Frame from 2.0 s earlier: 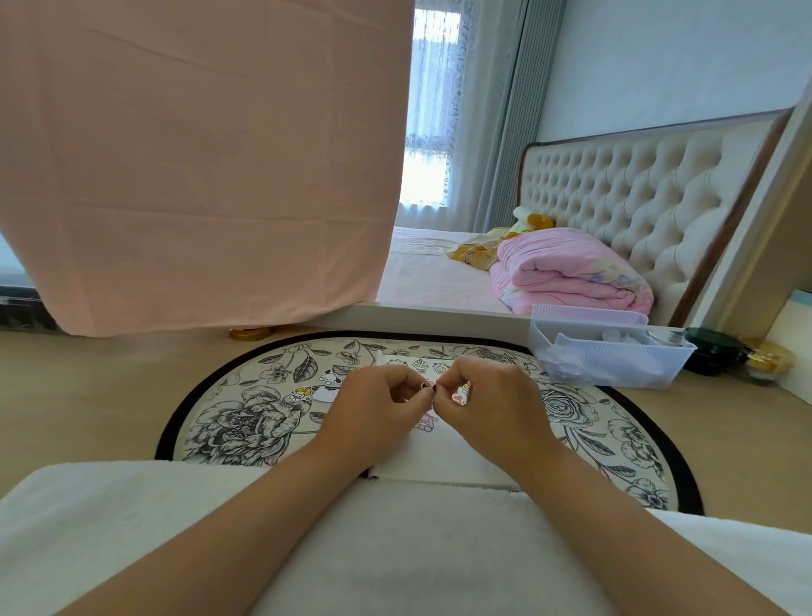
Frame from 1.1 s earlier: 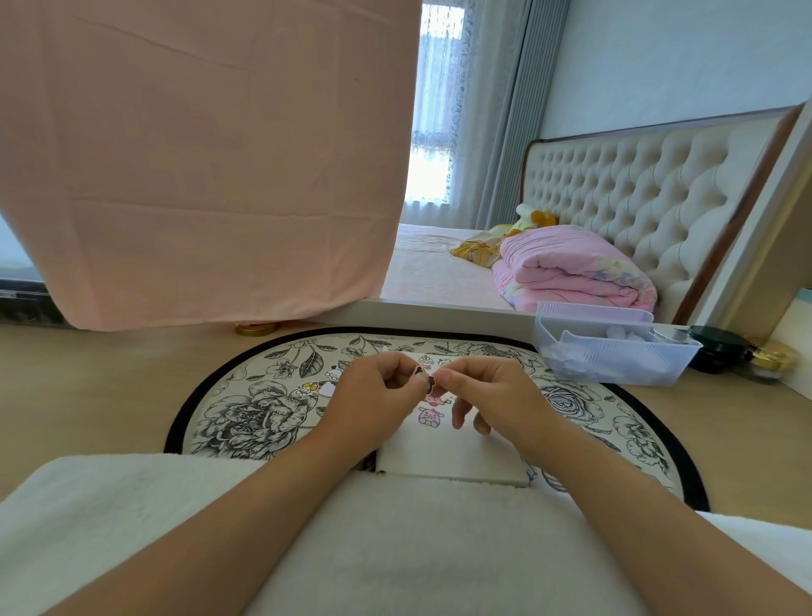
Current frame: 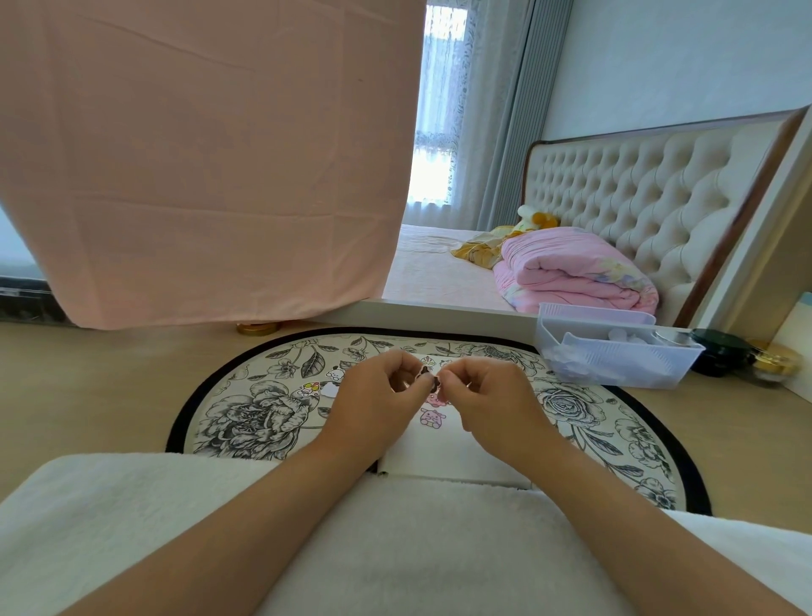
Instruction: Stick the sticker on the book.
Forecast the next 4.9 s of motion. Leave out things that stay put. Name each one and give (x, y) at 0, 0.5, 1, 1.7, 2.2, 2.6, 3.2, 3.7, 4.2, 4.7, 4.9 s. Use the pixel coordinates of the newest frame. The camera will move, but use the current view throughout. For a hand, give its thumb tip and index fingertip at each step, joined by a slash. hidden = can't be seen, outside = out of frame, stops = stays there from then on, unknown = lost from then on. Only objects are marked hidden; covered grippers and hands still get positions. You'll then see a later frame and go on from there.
black and white cartoon sticker: (430, 380) (434, 375) (430, 377) (435, 382) (434, 375) (434, 365) (500, 329) (512, 347) (452, 364) (439, 355) (438, 359)
translucent sticker backing: hidden hidden hidden hidden hidden (439, 359) (530, 319) (578, 346) hidden hidden hidden
left hand: (432, 375)/(427, 376) (434, 372)/(438, 385) (428, 376)/(431, 389) (431, 373)/(434, 390) (424, 369)/(433, 380) (434, 367)/(438, 375) (490, 329)/(494, 343) (504, 349)/(511, 365) (442, 364)/(450, 378) (422, 355)/(433, 368) (423, 362)/(428, 371)
right hand: (444, 372)/(439, 393) (441, 371)/(436, 383) (439, 372)/(435, 390) (442, 374)/(434, 389) (446, 367)/(436, 381) (441, 363)/(437, 374) (539, 311)/(535, 321) (588, 327)/(588, 315) (455, 367)/(460, 363) (447, 360)/(452, 368) (443, 365)/(443, 372)

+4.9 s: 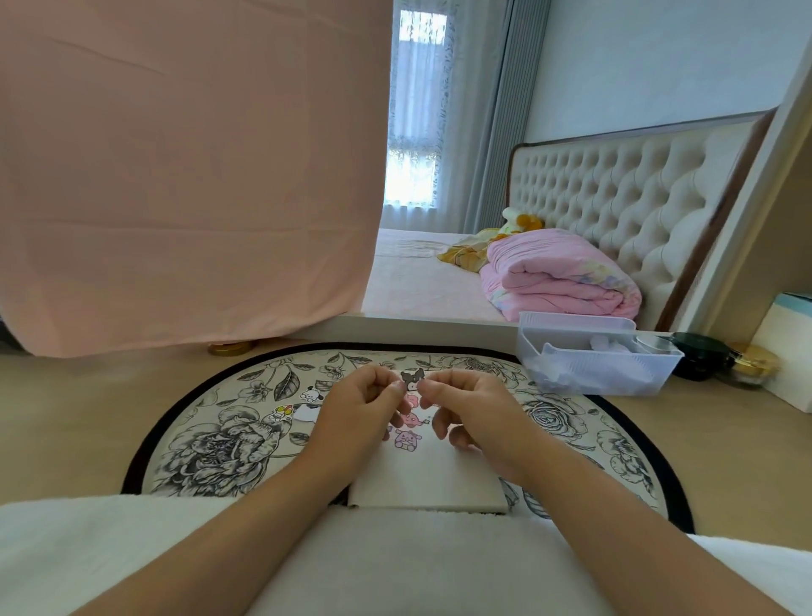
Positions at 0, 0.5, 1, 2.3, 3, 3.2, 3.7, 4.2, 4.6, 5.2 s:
black and white cartoon sticker: (412, 380) (415, 396) (435, 401) (438, 442) stops
left hand: (397, 384)/(402, 393) (402, 397)/(404, 408) (407, 392)/(409, 369) (415, 438)/(434, 443) (439, 463)/(444, 423) (436, 464)/(438, 446) (443, 466)/(440, 426) (439, 465)/(444, 429) (440, 470)/(436, 454) (303, 394)/(319, 386)
right hand: (417, 386)/(417, 393) (420, 389)/(420, 378) (440, 399)/(447, 414) (425, 431)/(441, 411) (453, 460)/(434, 421) (452, 461)/(436, 420) (458, 468)/(441, 443) (459, 472)/(432, 437) (464, 465)/(453, 453) (359, 404)/(349, 395)

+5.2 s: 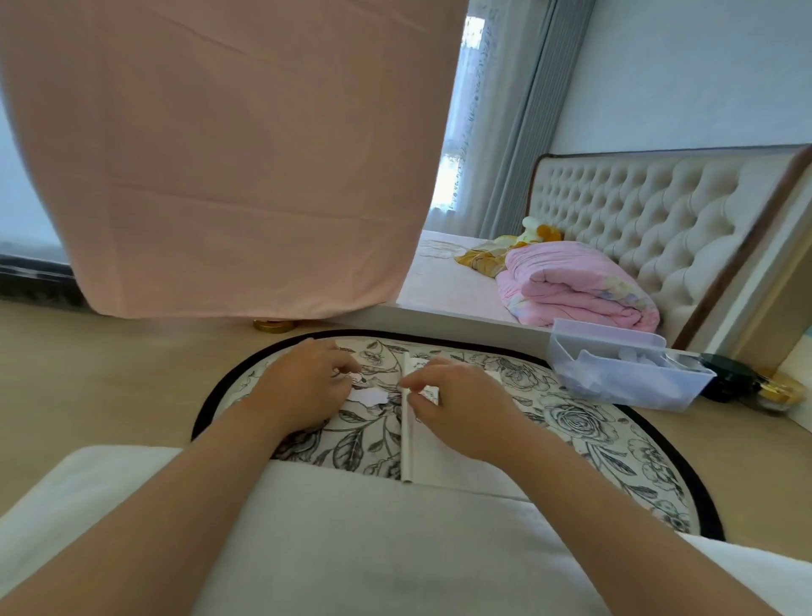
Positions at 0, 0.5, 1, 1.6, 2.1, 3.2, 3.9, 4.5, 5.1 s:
dark purple and orange cartoon sticker: (374, 396) (366, 392) (388, 364) (434, 388) (441, 385) (433, 380) (428, 377) (428, 382) (426, 375)
left hand: (350, 374)/(364, 368) (355, 382)/(364, 378) (359, 362)/(378, 365) (425, 377)/(438, 373) (439, 381)/(444, 373) (434, 378)/(435, 388) (433, 376)/(433, 388) stops
right hand: (408, 387)/(396, 378) (373, 383)/(380, 396) (393, 360)/(390, 357) (440, 384)/(436, 383) (450, 373)/(446, 376) (445, 379)/(447, 389) (440, 376)/(439, 386) stops

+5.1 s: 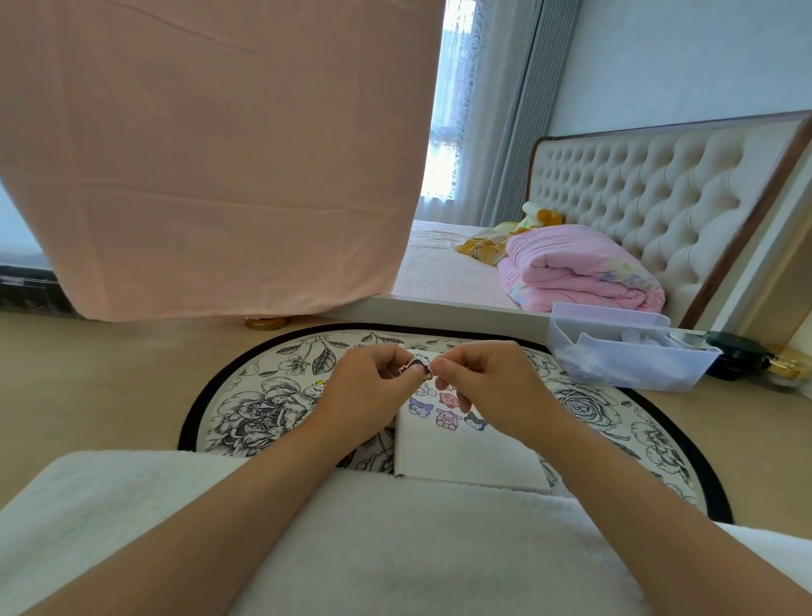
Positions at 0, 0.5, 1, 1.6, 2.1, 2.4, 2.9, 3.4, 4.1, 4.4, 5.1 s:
dark purple and orange cartoon sticker: (419, 366) (421, 373) (432, 358) (427, 361) (437, 350) (467, 340) (535, 331) (533, 350) (467, 353) (463, 342) (455, 371)
translucent sticker backing: hidden hidden hidden hidden hidden (471, 336) (581, 319) (591, 329) hidden hidden hidden
left hand: (422, 364)/(421, 379) (425, 369)/(425, 382) (434, 358)/(431, 366) (425, 361)/(427, 374) (433, 357)/(436, 366) (464, 339)/(472, 347) (519, 338)/(527, 346) (518, 355)/(525, 366) (456, 345)/(470, 362) (449, 354)/(453, 359) (449, 370)/(440, 383)
right hand: (435, 362)/(433, 379) (438, 369)/(432, 387) (440, 355)/(433, 368) (436, 358)/(432, 371) (441, 351)/(441, 360) (471, 332)/(469, 341) (593, 315)/(588, 327) (606, 322)/(601, 320) (471, 352)/(474, 352) (468, 348)/(466, 347) (454, 370)/(459, 372)

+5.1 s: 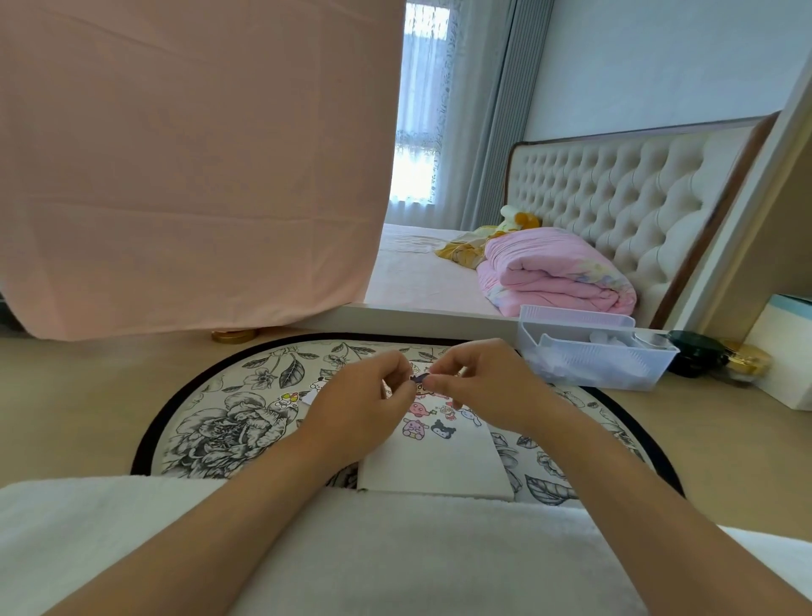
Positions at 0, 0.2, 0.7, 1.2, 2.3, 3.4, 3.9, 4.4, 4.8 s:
dark purple and orange cartoon sticker: (420, 381) (423, 384) (477, 421) (475, 433) (474, 437) (478, 442) (479, 439) (479, 439) hidden
left hand: (414, 380)/(405, 393) (416, 382)/(410, 396) (445, 412)/(449, 374) (452, 432)/(457, 411) (455, 440)/(473, 423) (472, 461)/(485, 454) (469, 459)/(492, 438) (446, 433)/(452, 414) (303, 402)/(313, 373)
right hand: (419, 380)/(424, 381) (423, 384)/(432, 388) (474, 414)/(484, 424) (471, 427)/(495, 442) (484, 438)/(473, 420) (487, 461)/(471, 420) (499, 462)/(473, 436) (467, 433)/(453, 408) (341, 391)/(333, 379)

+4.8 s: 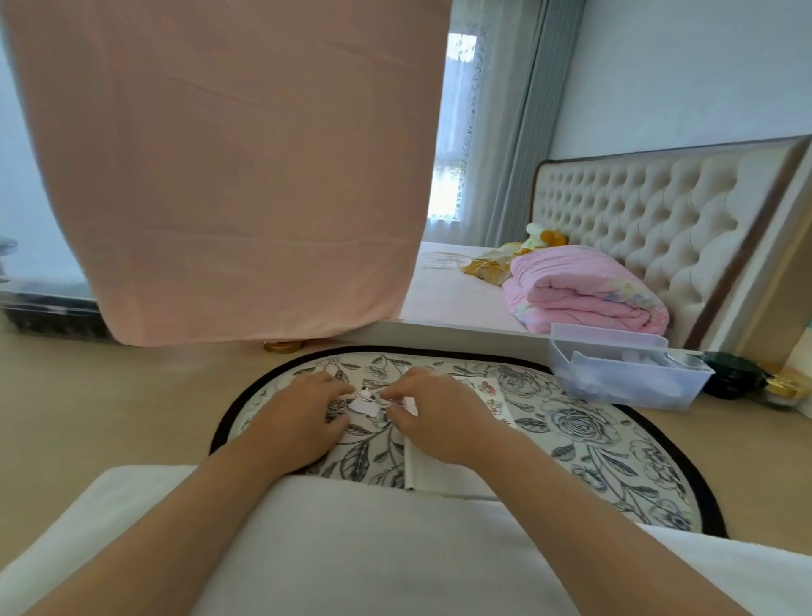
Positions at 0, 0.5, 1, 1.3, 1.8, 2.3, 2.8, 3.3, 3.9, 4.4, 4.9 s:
black-eared white cartoon sticker: (365, 395) (354, 404) (362, 381) (363, 388) (415, 408) (439, 396) (429, 399) (421, 390) (424, 393) stops
left hand: (349, 409)/(357, 383) (348, 409)/(351, 391) (357, 381)/(359, 370) (358, 384)/(364, 370) (409, 398)/(412, 381) (441, 393)/(444, 395) (431, 398)/(436, 402) (431, 391)/(433, 395) (434, 395)/(434, 398) (434, 396)/(432, 405) (433, 400)/(429, 411)
right hand: (386, 400)/(377, 389) (357, 393)/(363, 402) (366, 381)/(366, 374) (367, 382)/(364, 377) (425, 398)/(420, 403) (455, 398)/(449, 400) (439, 399)/(443, 404) (437, 397)/(437, 399) (438, 401)/(435, 405) (443, 394)/(439, 407) (442, 397)/(442, 412)

